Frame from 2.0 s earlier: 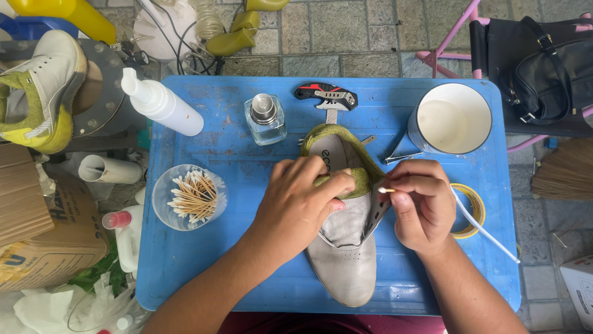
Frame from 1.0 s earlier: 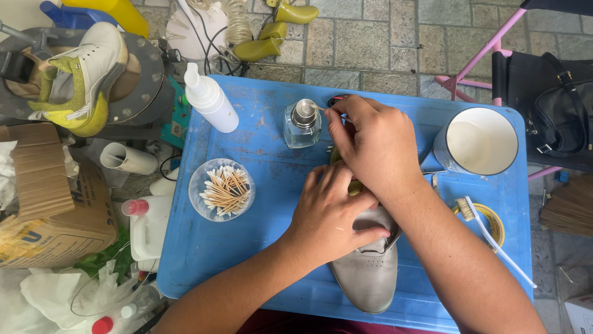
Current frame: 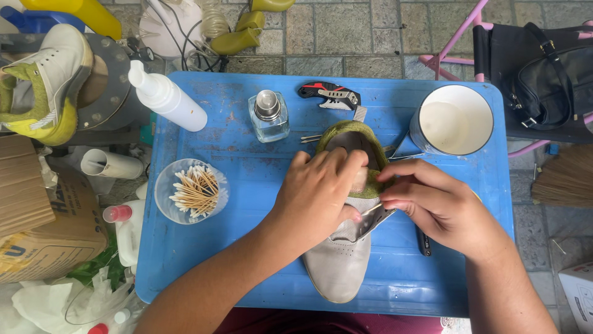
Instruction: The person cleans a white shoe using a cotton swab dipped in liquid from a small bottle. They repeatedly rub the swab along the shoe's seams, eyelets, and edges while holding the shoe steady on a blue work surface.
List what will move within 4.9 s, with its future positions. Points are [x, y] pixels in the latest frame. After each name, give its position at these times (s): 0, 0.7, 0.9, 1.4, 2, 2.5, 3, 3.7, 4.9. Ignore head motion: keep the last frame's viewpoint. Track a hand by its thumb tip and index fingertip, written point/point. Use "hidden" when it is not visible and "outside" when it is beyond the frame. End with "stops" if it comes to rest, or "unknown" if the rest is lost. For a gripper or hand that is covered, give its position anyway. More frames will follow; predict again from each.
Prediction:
white shoe with green lining: [343, 221] [344, 223] [355, 225] [351, 230] stops
wooden cotton swab: [374, 208] [438, 239] [439, 237] [411, 207] [383, 195] [361, 212] [358, 213] [357, 213] [350, 216]
left hand: [361, 221]/[359, 163] [358, 214]/[362, 181] [373, 215]/[365, 175] [345, 233]/[346, 204] [343, 227]/[338, 200] [352, 232]/[340, 204] stops
right hand: [390, 204]/[384, 196] [449, 253]/[441, 241] [445, 257]/[439, 244] [417, 216]/[419, 211] [397, 202]/[399, 200] [365, 225]/[373, 220] [363, 225]/[370, 222] [366, 224]/[373, 223] [357, 225]/[364, 221]

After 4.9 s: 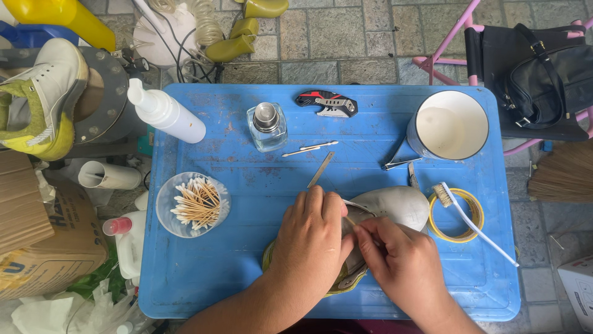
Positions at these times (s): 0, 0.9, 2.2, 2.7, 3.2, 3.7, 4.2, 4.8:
white shoe with green lining: [352, 234] [353, 235] [349, 241] stops
wooden cotton swab: [352, 222] [351, 223] [357, 218] [337, 232] [338, 234] [346, 225] [345, 221] [415, 195]
left hand: [350, 239]/[339, 213] [351, 238]/[340, 214] [335, 242]/[342, 212] stops
right hand: [360, 231]/[366, 227] [359, 233]/[364, 230] [366, 227]/[372, 226] [350, 239]/[356, 235] [356, 241]/[359, 235] [356, 236]/[361, 230] [355, 237]/[359, 232] [415, 208]/[412, 206]

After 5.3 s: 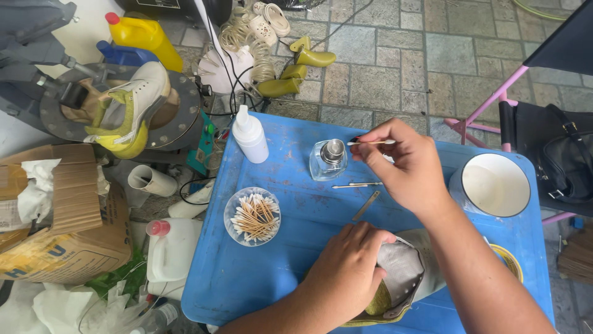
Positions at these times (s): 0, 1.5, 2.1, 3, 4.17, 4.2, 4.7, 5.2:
white shoe with green lining: [393, 274] [396, 264] stops
wooden cotton swab: [371, 143] [408, 247] [411, 241] [401, 241] [392, 245] [394, 243] [386, 244] [407, 221]
right hand: [365, 146]/[365, 140] [420, 262]/[424, 252] [416, 258]/[422, 253] [404, 254]/[411, 252] [398, 261]/[402, 252] [398, 260]/[401, 252] [393, 263]/[396, 254] [414, 234]/[416, 226]

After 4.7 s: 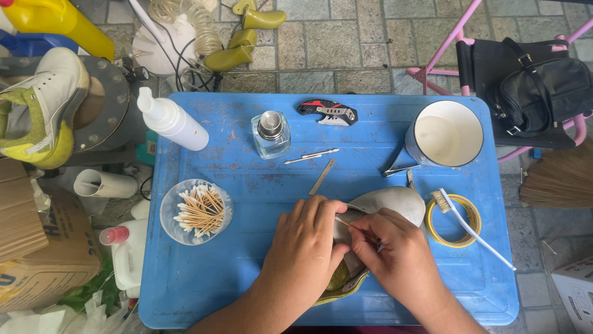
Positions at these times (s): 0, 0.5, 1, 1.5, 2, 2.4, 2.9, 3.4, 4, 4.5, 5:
wooden cotton swab: [345, 222] [360, 196] [283, 122] [345, 192] [351, 225] [356, 225] [352, 222] [340, 228] [356, 227] [354, 219] [389, 226]
left hand: [343, 250]/[343, 209] [345, 250]/[341, 212] [345, 249]/[341, 216] [334, 254]/[343, 214] [333, 261]/[344, 210] [332, 262]/[345, 211] [334, 260]/[346, 209] [332, 260]/[345, 209] [334, 259]/[346, 209] [333, 257]/[345, 208] [332, 255]/[343, 208]
right hand: [353, 240]/[356, 231] [367, 209]/[368, 201] [285, 128]/[292, 124] [363, 202]/[359, 192] [356, 235]/[354, 222] [357, 236]/[352, 223] [362, 234]/[361, 220] [351, 239]/[351, 227] [364, 240]/[368, 229] [362, 232]/[367, 225] [398, 239]/[400, 231]

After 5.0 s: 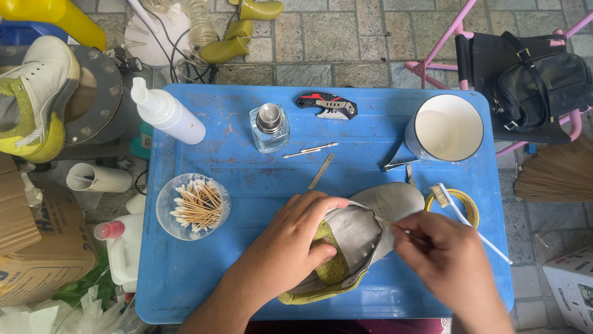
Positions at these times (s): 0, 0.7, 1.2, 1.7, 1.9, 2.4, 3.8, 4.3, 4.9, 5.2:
white shoe with green lining: [350, 241] [350, 240] [350, 239] [351, 241] [357, 245] [346, 254] [326, 248] [326, 248] [330, 245] [330, 242]
wooden cotton swab: [389, 224] [387, 233] [382, 222] [407, 215] [397, 199] [293, 125] [333, 158] stops
wooden cotton swab: hidden hidden hidden hidden hidden hidden hidden [274, 215] [368, 180] [386, 172]
left hand: [332, 252]/[344, 204] [341, 248]/[341, 201] [345, 245]/[340, 202] [329, 294]/[350, 213] [323, 280]/[326, 219] [317, 307]/[296, 286] [186, 216]/[181, 211] [266, 232]/[258, 228] [309, 249]/[288, 233] [303, 247]/[297, 230]
right hand: [398, 236]/[401, 228] [398, 242]/[398, 231] [389, 235]/[395, 228] [412, 223]/[414, 217] [408, 202]/[408, 197] [294, 129]/[299, 126] [372, 197]/[373, 185] [326, 226]/[325, 202] [369, 180]/[374, 180] [388, 167]/[393, 169]

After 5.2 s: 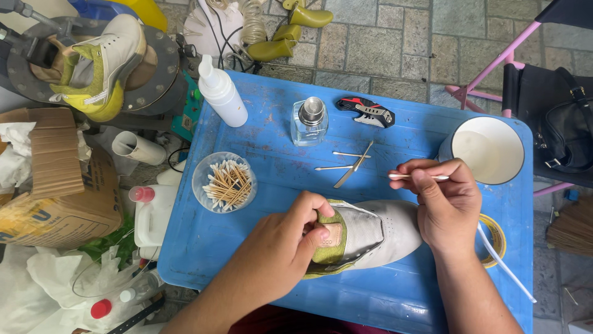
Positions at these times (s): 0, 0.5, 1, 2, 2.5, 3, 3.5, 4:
wooden cotton swab: [418, 176] [390, 163] [321, 106] [358, 235] stops
left hand: [327, 232]/[324, 216] [326, 235]/[330, 230] [326, 252]/[333, 227] [327, 261]/[330, 224] [327, 253]/[332, 221] stops
right hand: [421, 172]/[425, 174] [388, 169]/[390, 165] [326, 114]/[331, 107] [362, 238]/[365, 231] [357, 237]/[358, 231] stops

